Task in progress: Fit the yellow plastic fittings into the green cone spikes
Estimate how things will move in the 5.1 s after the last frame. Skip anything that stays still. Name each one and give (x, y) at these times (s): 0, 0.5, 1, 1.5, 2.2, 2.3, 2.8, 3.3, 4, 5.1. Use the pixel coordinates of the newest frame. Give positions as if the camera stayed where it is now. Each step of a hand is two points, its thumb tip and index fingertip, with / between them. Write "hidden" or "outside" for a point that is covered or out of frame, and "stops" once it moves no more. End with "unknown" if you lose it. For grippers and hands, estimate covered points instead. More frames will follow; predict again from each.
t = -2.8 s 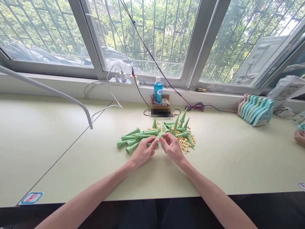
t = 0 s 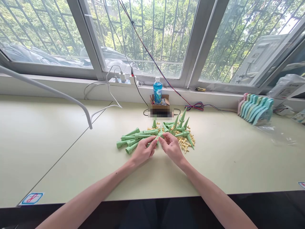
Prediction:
left hand: (160, 140)/(160, 143) (155, 136)/(159, 145) (154, 134)/(161, 138) (157, 137)/(160, 145) (159, 140)/(160, 145) stops

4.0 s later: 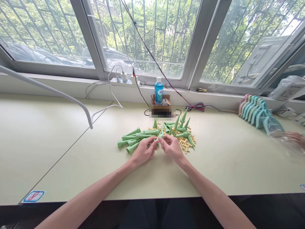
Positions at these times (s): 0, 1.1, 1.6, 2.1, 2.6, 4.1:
left hand: (160, 140)/(161, 143) (159, 140)/(160, 146) (158, 140)/(159, 147) (154, 134)/(159, 137) (158, 140)/(159, 135) (161, 146)/(159, 154)
right hand: (158, 138)/(161, 143) (158, 138)/(161, 142) (158, 138)/(160, 139) (160, 136)/(161, 139) (164, 133)/(161, 139) (170, 144)/(165, 151)

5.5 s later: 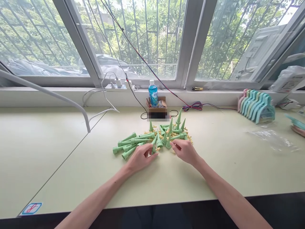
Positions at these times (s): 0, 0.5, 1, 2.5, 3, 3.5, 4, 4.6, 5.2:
left hand: (156, 154)/(153, 154) (155, 153)/(153, 155) (155, 153)/(155, 147) (157, 155)/(152, 157) (157, 155)/(153, 159) (157, 156)/(151, 159) (159, 156)/(154, 159) stops
right hand: (172, 144)/(178, 152) (176, 152)/(177, 152) (173, 152)/(172, 155) (165, 156)/(165, 155) (165, 157)/(164, 155) (163, 155)/(163, 156) stops

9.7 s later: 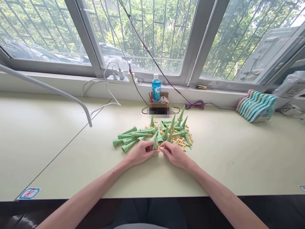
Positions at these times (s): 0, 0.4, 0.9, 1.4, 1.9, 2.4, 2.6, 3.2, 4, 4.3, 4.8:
left hand: (159, 151)/(149, 153) (159, 150)/(153, 153) (159, 149)/(155, 153) (159, 150)/(155, 153) (159, 151)/(154, 153) (159, 150)/(157, 152) (159, 150)/(157, 152) (158, 153)/(158, 152) (158, 152)/(157, 152) (157, 152)/(155, 153) (158, 151)/(158, 151)

